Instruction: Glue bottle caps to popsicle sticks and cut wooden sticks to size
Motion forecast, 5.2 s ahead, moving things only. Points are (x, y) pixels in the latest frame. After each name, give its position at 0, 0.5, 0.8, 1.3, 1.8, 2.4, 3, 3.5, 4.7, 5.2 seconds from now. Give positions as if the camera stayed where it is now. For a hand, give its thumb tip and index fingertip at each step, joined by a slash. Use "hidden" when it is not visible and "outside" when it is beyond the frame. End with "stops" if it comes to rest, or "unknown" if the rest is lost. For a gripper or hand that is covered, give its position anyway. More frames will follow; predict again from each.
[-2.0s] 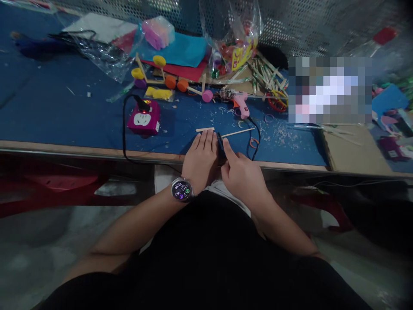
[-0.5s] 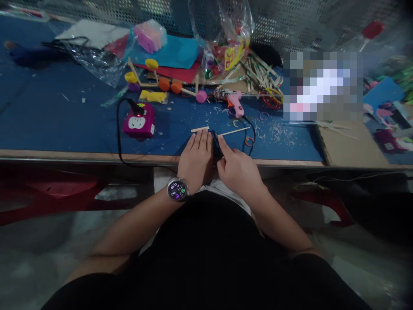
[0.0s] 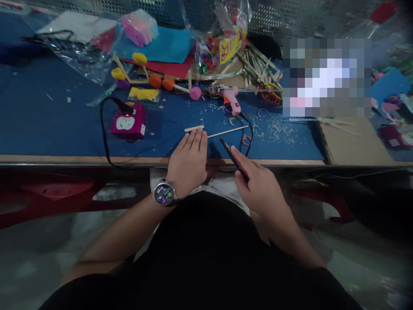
red utility knife: (235, 160) (282, 138) (278, 138) (277, 136) (270, 130) (270, 130) (270, 130) (270, 130) (229, 152) (221, 154)
long thin wooden stick: (221, 133) (218, 139) (221, 138) (218, 139) (218, 150) (219, 156) (219, 166) (222, 163) (214, 136) (215, 136)
left hand: (212, 161)/(206, 132) (203, 143)/(206, 135) (204, 138)/(205, 141) (193, 142)/(193, 142) (198, 150)/(200, 148) (201, 158)/(204, 157) (215, 167)/(219, 166) (213, 165)/(215, 169) (196, 148)/(202, 141) (202, 163)/(205, 141)
right hand: (239, 172)/(231, 147) (281, 148)/(284, 127) (273, 144)/(280, 127) (272, 145)/(267, 129) (244, 150)/(236, 146) (242, 156)/(235, 150) (227, 166)/(222, 168) (230, 162)/(223, 161) (243, 166)/(231, 152) (225, 167)/(220, 152)

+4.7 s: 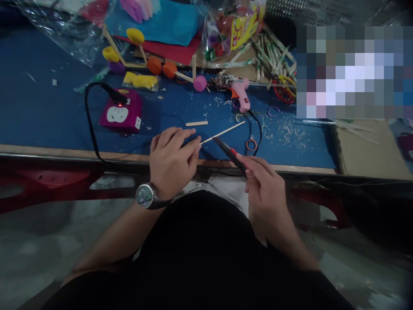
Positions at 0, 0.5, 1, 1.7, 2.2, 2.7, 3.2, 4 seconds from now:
red utility knife: (234, 158) (224, 159) (220, 159) (216, 153) (218, 154) (214, 154) (210, 157) (218, 161)
left hand: (197, 148)/(204, 140) (203, 165)/(208, 141) stops
right hand: (247, 173)/(236, 156) (228, 172)/(223, 154) (227, 175)/(218, 154) (228, 175)/(217, 152) (228, 172)/(218, 151) (221, 180)/(211, 157) (218, 183)/(206, 163) (226, 177)/(214, 156)

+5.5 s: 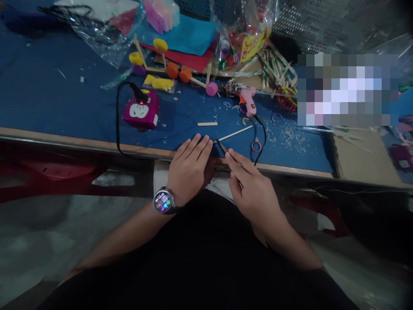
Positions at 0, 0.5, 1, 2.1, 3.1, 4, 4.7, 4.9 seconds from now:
red utility knife: (224, 152) (220, 148) (221, 150) (219, 149) (220, 149) (226, 157) (238, 159) (236, 164)
right hand: (231, 173)/(222, 152) (231, 171)/(221, 149) (230, 170)/(223, 147) (231, 170)/(224, 147) (228, 170)/(223, 146) (230, 172)/(224, 148) (244, 178)/(237, 153) (241, 178)/(235, 152)

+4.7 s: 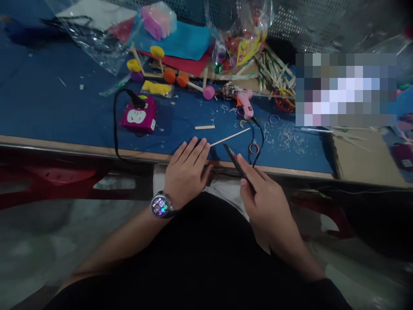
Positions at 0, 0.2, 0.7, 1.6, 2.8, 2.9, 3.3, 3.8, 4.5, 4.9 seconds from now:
red utility knife: (236, 163) (234, 167) (231, 164) (226, 162) (225, 161) (225, 161) (225, 161) (225, 158) (223, 157) (218, 152)
left hand: (210, 166)/(213, 143) (211, 166)/(213, 143) (209, 167)/(213, 140) (219, 172)/(213, 140) (218, 172)/(211, 140) (217, 171)/(212, 139) (216, 171)/(211, 140) (217, 170)/(211, 140) stops
right hand: (243, 182)/(235, 156) (240, 182)/(232, 156) (235, 177)/(228, 152) (231, 176)/(223, 150) (230, 175)/(223, 151) (230, 175)/(224, 150) (230, 174)/(223, 149) (231, 172)/(225, 148) (229, 172)/(224, 148) (226, 171)/(219, 146)

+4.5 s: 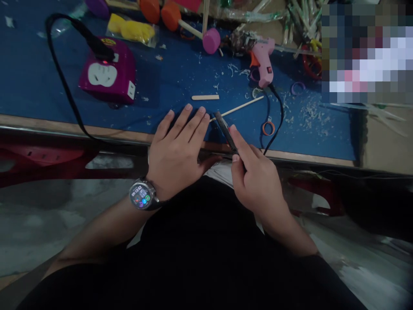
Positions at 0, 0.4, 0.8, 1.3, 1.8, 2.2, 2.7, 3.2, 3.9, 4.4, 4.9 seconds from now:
red utility knife: (229, 139) (222, 132) (222, 129) (221, 132) (222, 133) (223, 133) (220, 129) (219, 128) (218, 125) (221, 131) (220, 129)
left hand: (220, 155)/(215, 115) (218, 152)/(212, 114) (215, 150)/(217, 113) (221, 151)/(213, 114) (222, 150)/(215, 113) (220, 149)/(212, 113) (216, 148)/(211, 112) (214, 149)/(211, 113) (213, 145)/(208, 111) (211, 144)/(210, 111) (209, 142)/(210, 111)
right hand: (236, 158)/(230, 127) (232, 157)/(224, 123) (232, 154)/(225, 122) (233, 157)/(224, 125) (234, 156)/(226, 123) (234, 156)/(227, 124) (231, 153)/(224, 122) (232, 153)/(225, 120) (231, 151)/(224, 119) (231, 155)/(224, 123) (230, 156)/(224, 123)

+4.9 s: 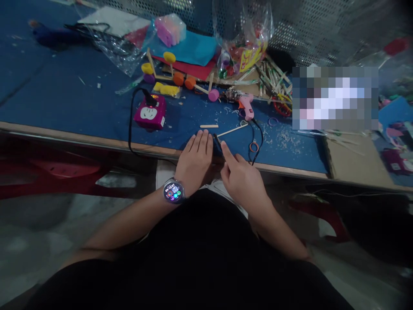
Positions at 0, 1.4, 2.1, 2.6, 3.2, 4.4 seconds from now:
red utility knife: (219, 146) (218, 145) (218, 148) (240, 162) (277, 142) hidden
long thin wooden stick: (226, 133) (226, 132) (226, 133) (224, 133) (222, 134) (236, 95)
left hand: (211, 156)/(212, 135) (207, 154)/(211, 135) (209, 155)/(212, 135) (219, 161)/(212, 135) (207, 137)/(207, 139) (229, 99)/(228, 104)
right hand: (227, 165)/(221, 142) (226, 166)/(221, 142) (224, 169)/(219, 145) (240, 171)/(235, 148) (279, 145)/(280, 135) (240, 99)/(237, 101)

